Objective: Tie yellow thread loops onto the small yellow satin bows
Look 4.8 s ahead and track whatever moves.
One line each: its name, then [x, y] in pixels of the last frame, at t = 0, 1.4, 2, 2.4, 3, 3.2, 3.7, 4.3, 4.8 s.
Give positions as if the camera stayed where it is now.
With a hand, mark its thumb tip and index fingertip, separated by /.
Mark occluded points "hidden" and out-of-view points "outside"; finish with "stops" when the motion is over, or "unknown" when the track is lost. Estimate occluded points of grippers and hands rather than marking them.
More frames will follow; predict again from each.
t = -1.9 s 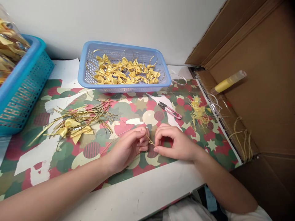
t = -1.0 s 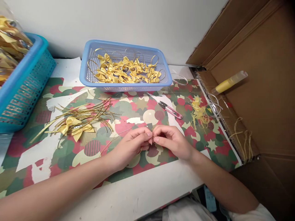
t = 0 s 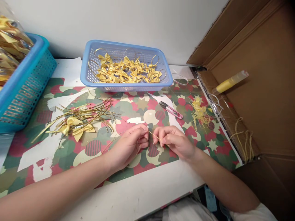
long yellow thread: [153, 134] [152, 131] [155, 128] [157, 140] [159, 137] [157, 148] [158, 143] stops
left hand: [149, 130]/[143, 138] [146, 128]/[138, 137] [154, 140]/[155, 119] [158, 150]/[166, 129] [147, 145]/[157, 127] [159, 149]/[159, 155] [159, 141]/[153, 157] [155, 138]/[148, 155] [156, 138]/[149, 155]
right hand: [162, 142]/[165, 148] [166, 142]/[168, 147] [165, 137]/[165, 143] [166, 144]/[167, 150] [171, 139]/[171, 144] [166, 145]/[165, 151] [165, 143]/[164, 148] [162, 145]/[161, 145] [164, 141]/[161, 145]

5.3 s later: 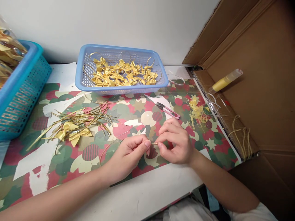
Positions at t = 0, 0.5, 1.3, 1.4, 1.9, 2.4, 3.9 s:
long yellow thread: [153, 144] [154, 144] [150, 136] [150, 135] [145, 128] [146, 129] [148, 132]
pink thread snips: [168, 111] [168, 111] [168, 111] [168, 111] [165, 118] [157, 128] [158, 128]
left hand: [153, 140]/[146, 157] [154, 140]/[145, 157] [147, 134]/[146, 149] [148, 134]/[150, 146] [144, 128]/[147, 137] [146, 129]/[148, 138] [149, 130]/[150, 140]
right hand: [161, 142]/[159, 147] [162, 143]/[158, 142] [165, 119]/[166, 111] [164, 117]/[169, 110] [165, 120]/[162, 120] [158, 128]/[158, 134] [159, 127]/[161, 135]

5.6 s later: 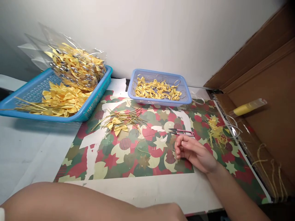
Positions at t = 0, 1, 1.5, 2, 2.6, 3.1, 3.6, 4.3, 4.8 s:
long yellow thread: hidden [172, 150] [186, 139] [198, 140] [164, 140] hidden hidden [149, 137] hidden
small yellow satin bow: [120, 129] [120, 129] [120, 129] [120, 129] [120, 129] [124, 128] [121, 128] [124, 126] [154, 130]
thin sewing needle: hidden hidden [221, 85] [253, 78] hidden hidden hidden hidden hidden
right hand: [182, 144]/[181, 150] [192, 102]/[200, 117] [216, 90]/[203, 91] [239, 84]/[236, 71] [183, 116]/[187, 122] unknown

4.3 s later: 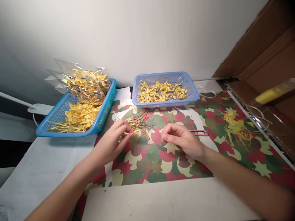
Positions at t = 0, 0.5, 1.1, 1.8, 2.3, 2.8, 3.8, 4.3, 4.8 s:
long yellow thread: [157, 142] hidden hidden [186, 135] hidden hidden outside [131, 207] [137, 182]
small yellow satin bow: [133, 133] [162, 134] [161, 137] [156, 139] [157, 133] [140, 137] stops
left hand: [132, 132]/[131, 138] [161, 130]/[163, 137] [162, 139]/[161, 138] [155, 137]/[159, 136] [156, 144]/[163, 139] [140, 146]/[141, 137] [120, 185]/[129, 177] [68, 147]/[55, 159] [66, 152]/[55, 161]
right hand: [163, 136]/[167, 141] [164, 131]/[164, 134] [166, 132]/[167, 136] [195, 110]/[193, 119] unknown

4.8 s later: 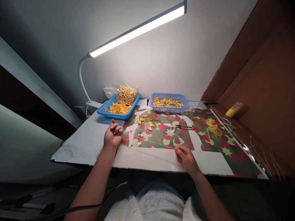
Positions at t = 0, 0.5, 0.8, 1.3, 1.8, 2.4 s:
long yellow thread: [150, 141] [152, 141] [151, 141] [150, 140] [150, 139] [159, 148]
left hand: [114, 122]/[114, 121] [113, 123]/[113, 122] [112, 124]/[112, 123] [109, 124]/[110, 123] stops
right hand: [176, 147]/[179, 156] [180, 146]/[182, 156] [182, 145]/[183, 155] [186, 145]/[188, 154] [188, 144]/[191, 155] [191, 144]/[192, 153]

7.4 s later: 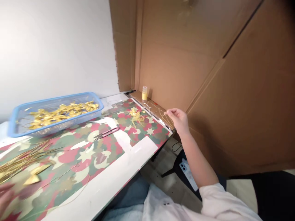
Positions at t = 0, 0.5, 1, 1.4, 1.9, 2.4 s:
long yellow thread: [85, 186] [60, 208] [72, 204] [72, 204] [128, 172] [174, 145]
thin sewing needle: [68, 171] hidden hidden hidden hidden [174, 190]
right hand: [166, 111]/[165, 113] [34, 212]/[27, 220] [69, 170]/[70, 171] [72, 170]/[72, 174] [82, 147]/[72, 154] [194, 111]/[188, 114]

